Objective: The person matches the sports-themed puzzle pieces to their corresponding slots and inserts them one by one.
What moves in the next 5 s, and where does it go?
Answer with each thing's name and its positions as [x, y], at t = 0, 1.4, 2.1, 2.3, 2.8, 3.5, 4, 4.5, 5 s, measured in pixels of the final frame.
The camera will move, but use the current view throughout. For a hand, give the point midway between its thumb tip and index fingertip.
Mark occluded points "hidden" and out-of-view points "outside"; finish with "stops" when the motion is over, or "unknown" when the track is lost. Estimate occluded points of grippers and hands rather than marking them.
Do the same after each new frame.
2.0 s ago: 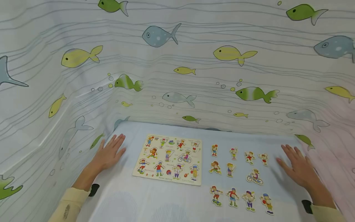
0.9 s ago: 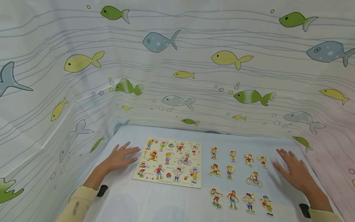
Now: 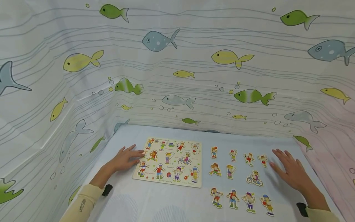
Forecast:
right hand: [270, 158] [248, 154] [235, 154] [232, 153] [225, 153] [218, 150] [215, 152] [213, 153] [212, 153]

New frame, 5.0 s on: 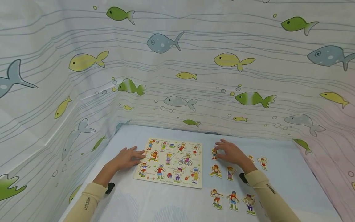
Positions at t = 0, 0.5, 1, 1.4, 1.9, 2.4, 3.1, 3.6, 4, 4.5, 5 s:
basketball player puzzle piece: [215, 154] [215, 154] [214, 154] [214, 154] [214, 154] [213, 152] [204, 149] [197, 149] [191, 148] [184, 147] [178, 147]
right hand: [213, 154] [212, 155] [211, 155] [211, 155] [211, 155] [209, 153] [200, 149] [193, 148] [187, 148] [180, 146] [174, 146]

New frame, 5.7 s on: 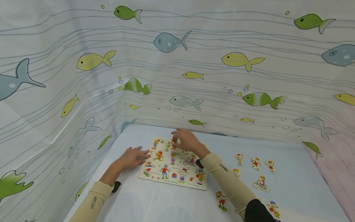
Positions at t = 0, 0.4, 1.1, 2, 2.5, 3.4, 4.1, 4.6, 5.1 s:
basketball player puzzle piece: [174, 145] [168, 145] [162, 146] [155, 145] [155, 143] [156, 141] [155, 147] stops
right hand: [169, 144] [163, 144] [158, 146] [152, 144] [151, 142] [153, 141] [152, 146] [152, 146] [157, 143]

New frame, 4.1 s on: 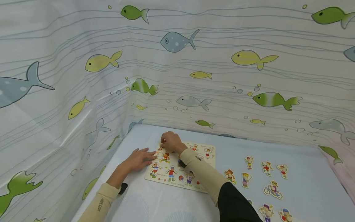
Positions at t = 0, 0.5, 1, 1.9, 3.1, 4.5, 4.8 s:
right hand: [157, 146] [158, 145] [163, 142] [176, 145] [210, 147] [240, 157] [244, 161]

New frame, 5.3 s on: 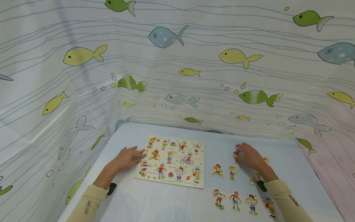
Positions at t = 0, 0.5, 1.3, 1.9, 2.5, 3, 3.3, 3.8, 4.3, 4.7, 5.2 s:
green-shirted child puzzle piece: [236, 157] [235, 157] [229, 152] [221, 148] [212, 147] [202, 146] [197, 146] [190, 146] [181, 146] [174, 146] [168, 145]
right hand: [233, 158] [233, 158] [227, 154] [219, 149] [208, 149] [198, 147] [194, 146] [186, 146] [176, 147] [170, 145] [164, 144]

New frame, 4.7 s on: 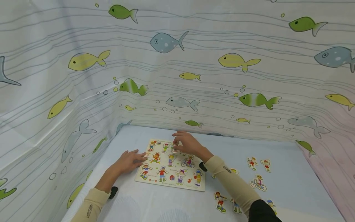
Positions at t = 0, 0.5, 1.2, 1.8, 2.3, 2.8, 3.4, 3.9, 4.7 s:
green-shirted child puzzle piece: [175, 148] [169, 148] [165, 148] stops
right hand: [171, 148] [166, 146] [161, 148] [161, 148] [161, 148] [162, 147] [164, 145] [167, 146] [182, 148]

